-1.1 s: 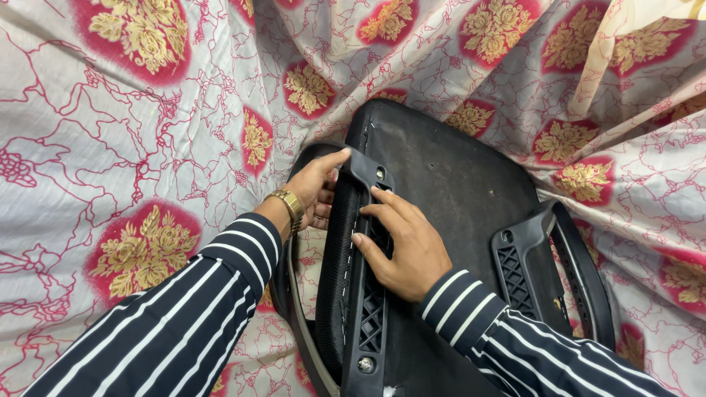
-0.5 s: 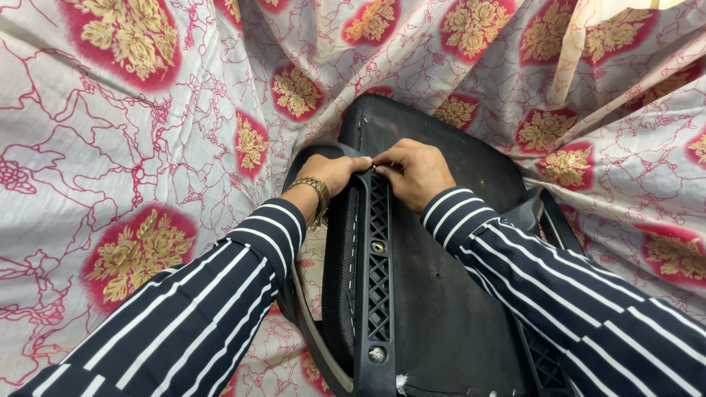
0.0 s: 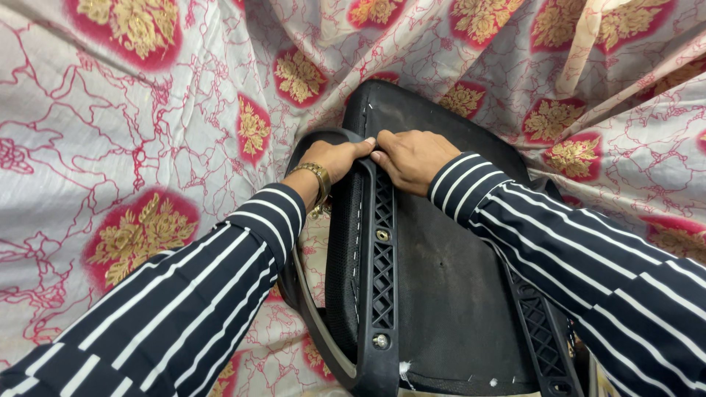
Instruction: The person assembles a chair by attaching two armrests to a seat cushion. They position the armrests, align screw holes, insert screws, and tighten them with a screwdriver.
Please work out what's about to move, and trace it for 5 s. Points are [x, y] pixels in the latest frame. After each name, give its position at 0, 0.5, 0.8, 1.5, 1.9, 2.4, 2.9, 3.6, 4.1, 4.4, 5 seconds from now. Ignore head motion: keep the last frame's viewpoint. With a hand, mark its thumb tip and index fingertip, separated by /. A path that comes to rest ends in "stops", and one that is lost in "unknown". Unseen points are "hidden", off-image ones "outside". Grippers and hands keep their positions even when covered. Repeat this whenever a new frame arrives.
black-handled screwdriver: hidden hidden hidden hidden hidden hidden hidden [327, 153] [360, 136] [426, 72] [455, 90]
left hand: [370, 142]/[344, 163] [356, 134]/[356, 164] [332, 132]/[344, 170] [354, 263]/[355, 253] [350, 275]/[351, 265] [334, 273]/[335, 263] [307, 237]/[309, 237] [331, 179]/[337, 195] [358, 188]/[357, 203] [376, 183]/[326, 151] [383, 187]/[337, 117]
right hand: [376, 156]/[387, 151] [363, 169]/[388, 172] [327, 257]/[337, 246] [321, 247]/[332, 239] [324, 248]/[339, 238] [326, 250]/[344, 238] [326, 255]/[339, 245] [342, 243]/[333, 237] [357, 107]/[366, 95] [444, 32]/[458, 32] [458, 70]/[501, 21]

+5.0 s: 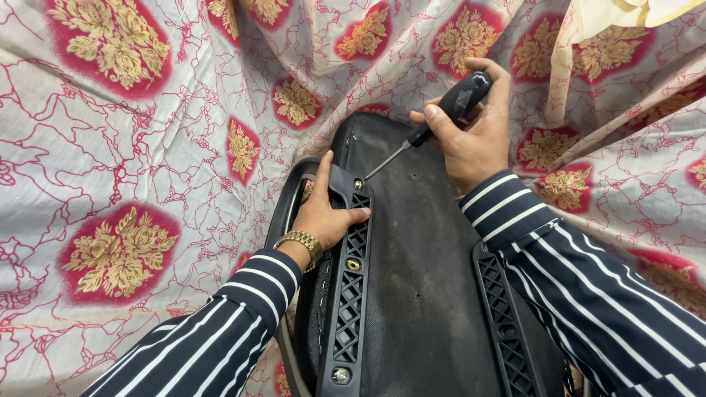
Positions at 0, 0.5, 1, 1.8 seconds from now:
black-handled screwdriver: [428, 126] [425, 126] [413, 123] [411, 117]
right hand: [429, 108]/[466, 64] [421, 106]/[462, 79] [410, 102]/[438, 52] [412, 95]/[433, 73]

